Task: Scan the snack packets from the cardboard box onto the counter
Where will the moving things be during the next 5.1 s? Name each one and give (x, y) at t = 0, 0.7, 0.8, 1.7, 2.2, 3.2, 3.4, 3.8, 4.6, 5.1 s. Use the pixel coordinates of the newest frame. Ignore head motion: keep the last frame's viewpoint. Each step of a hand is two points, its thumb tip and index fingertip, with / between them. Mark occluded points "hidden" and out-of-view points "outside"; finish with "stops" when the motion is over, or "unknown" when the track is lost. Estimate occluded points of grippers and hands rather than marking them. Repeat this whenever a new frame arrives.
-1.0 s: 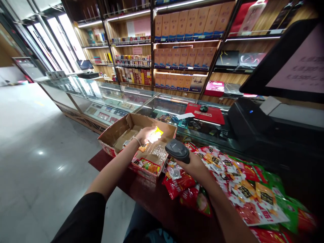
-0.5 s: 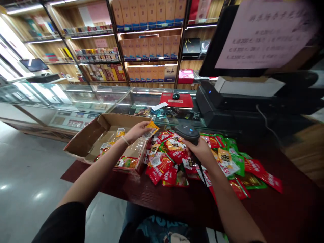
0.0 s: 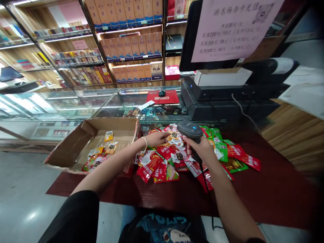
black handheld barcode scanner: (190, 131) (138, 125) (132, 125) (125, 126) (140, 130) (186, 133) (205, 135) (213, 139) (161, 129) (117, 132)
small orange snack packet: (109, 136) (109, 136) (109, 136) (110, 136) (118, 119) (143, 125) (168, 134) hidden hidden hidden
left hand: (167, 141)/(171, 136) (106, 127)/(106, 125) (102, 128)/(102, 127) (113, 137)/(110, 134) (115, 120)/(117, 119) (143, 126)/(145, 124) (166, 132)/(170, 129) (178, 157)/(188, 155) (124, 132)/(130, 128) (86, 142)/(89, 139)
right hand: (183, 137)/(188, 141) (133, 134)/(140, 136) (128, 134)/(134, 136) (121, 134)/(127, 135) (134, 138)/(140, 137) (179, 137)/(183, 141) (197, 141)/(201, 147) (205, 145)/(207, 150) (155, 137)/(161, 143) (113, 141)/(121, 143)

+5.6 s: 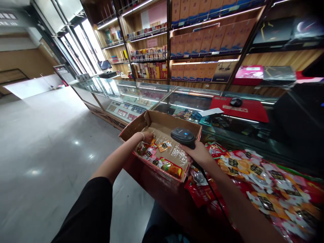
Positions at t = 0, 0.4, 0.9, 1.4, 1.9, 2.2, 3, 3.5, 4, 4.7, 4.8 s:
black handheld barcode scanner: (184, 138) (196, 139) (220, 157) (230, 162) (323, 197) outside (203, 144) (184, 140) (186, 139) (208, 145) (210, 148)
small orange snack packet: (152, 141) (160, 130) (184, 134) (190, 136) (228, 171) (218, 183) hidden hidden hidden hidden hidden
small orange snack packet: (164, 146) (164, 146) (164, 146) (164, 146) (164, 146) (164, 146) (164, 146) (164, 146) (167, 145) (172, 124) (172, 123)
left hand: (150, 144)/(153, 139) (163, 132)/(161, 132) (186, 134)/(185, 133) (192, 135)/(190, 133) (227, 166)/(229, 167) (209, 179)/(217, 184) (158, 133)/(158, 130) (157, 141)/(158, 139) (165, 154)/(167, 144) (172, 124)/(172, 121) (172, 122)/(172, 119)
right hand: (177, 146)/(184, 148) (188, 148)/(195, 150) (214, 165)/(216, 154) (224, 173)/(223, 161) (306, 202)/(302, 202) (311, 208)/(305, 209) (195, 153)/(200, 156) (178, 147)/(184, 151) (178, 147)/(185, 150) (201, 154)/(204, 148) (204, 156)/(208, 147)

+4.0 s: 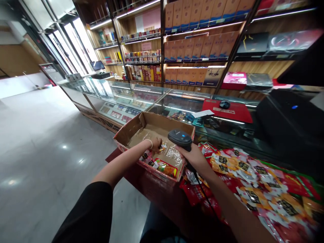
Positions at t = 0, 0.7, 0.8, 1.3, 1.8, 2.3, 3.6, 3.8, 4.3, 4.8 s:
black handheld barcode scanner: (180, 139) (201, 144) (203, 147) (209, 154) (223, 158) outside (232, 151) (190, 139) (177, 138) (178, 137)
small orange snack packet: (163, 146) (167, 125) (167, 124) (177, 123) (181, 125) (258, 160) hidden hidden hidden hidden
red-edged snack pouch: (142, 149) (142, 149) (142, 149) (142, 149) (142, 149) (142, 149) (142, 149) (142, 149) (146, 148) (150, 147)
left hand: (160, 155)/(162, 145) (167, 125)/(167, 122) (167, 123)/(167, 121) (173, 121)/(174, 114) (180, 125)/(181, 116) (261, 165)/(261, 163) (172, 140)/(173, 138) (150, 137)/(150, 135) (140, 154)/(143, 146) (148, 152)/(144, 150)
right hand: (174, 147)/(180, 150) (195, 153)/(197, 147) (198, 155)/(201, 146) (203, 164)/(204, 153) (217, 168)/(217, 156) outside (222, 159)/(226, 168) (183, 148)/(190, 154) (172, 144)/(177, 149) (173, 145)/(179, 149)

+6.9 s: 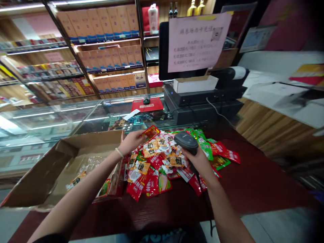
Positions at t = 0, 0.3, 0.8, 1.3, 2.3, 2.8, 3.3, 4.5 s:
black handheld barcode scanner: (186, 142) (218, 144) (222, 145) (158, 139) (113, 146) (129, 144) (148, 149) (164, 149)
red-edged snack pouch: (150, 133) (185, 138) (192, 145) stops
small orange snack packet: (77, 181) (77, 181) (77, 181) (80, 179) (85, 175) (91, 149) (123, 141) (143, 161)
left hand: (147, 137)/(150, 134) (185, 140)/(189, 137) (189, 150)/(191, 142) (116, 145)/(119, 143) (83, 177)/(80, 175) (86, 139)/(97, 140) (124, 138)/(126, 139) (142, 160)/(145, 158)
right hand: (180, 148)/(183, 149) (211, 149)/(213, 153) (214, 149)/(216, 154) (152, 147)/(158, 152) (107, 156)/(113, 157) (123, 155)/(131, 156) (144, 158)/(145, 151) (159, 158)/(163, 159)

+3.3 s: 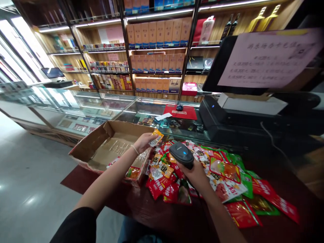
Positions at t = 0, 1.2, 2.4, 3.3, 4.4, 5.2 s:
black handheld barcode scanner: (182, 155) (198, 161) (144, 145) (158, 146) (180, 162) (270, 182)
small orange snack packet: (156, 138) (170, 164) hidden hidden hidden hidden
small pink snack packet: (115, 163) (115, 163) (115, 163) (125, 137) (156, 144) (222, 154)
left hand: (159, 136)/(160, 137) (169, 162)/(173, 161) (121, 155)/(121, 150) (126, 136)/(129, 130) (161, 136)/(164, 142) (222, 160)/(227, 159)
right hand: (177, 161)/(178, 155) (191, 168)/(193, 171) (141, 153)/(142, 149) (152, 154)/(155, 156) (175, 171)/(176, 166) (255, 184)/(255, 192)

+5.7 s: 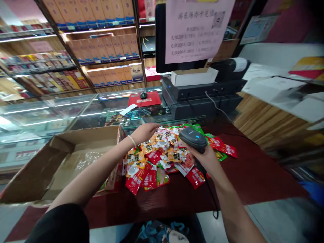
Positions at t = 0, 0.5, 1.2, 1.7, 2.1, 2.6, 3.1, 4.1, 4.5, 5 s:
black handheld barcode scanner: (193, 139) (135, 142) (125, 145) (130, 146) (135, 149) (131, 158) (177, 146) (191, 143) (147, 146) (131, 147)
small pink snack packet: (91, 187) (91, 187) (93, 181) (92, 150) (98, 143) (101, 140) (149, 129) (160, 134) hidden hidden
left hand: (158, 131)/(161, 128) (96, 155)/(98, 154) (91, 181)/(89, 181) (92, 146)/(97, 144) (94, 133)/(105, 129) (91, 128)/(109, 125) (153, 137)/(151, 126) (161, 140)/(164, 128) (105, 149)/(108, 145) (99, 170)/(104, 163)
right hand: (186, 147)/(190, 152) (129, 154)/(136, 154) (119, 155)/(127, 157) (124, 158)/(129, 158) (130, 161)/(133, 157) (128, 172)/(127, 161) (170, 155)/(175, 157) (184, 149)/(187, 154) (141, 156)/(147, 160) (125, 156)/(132, 159)

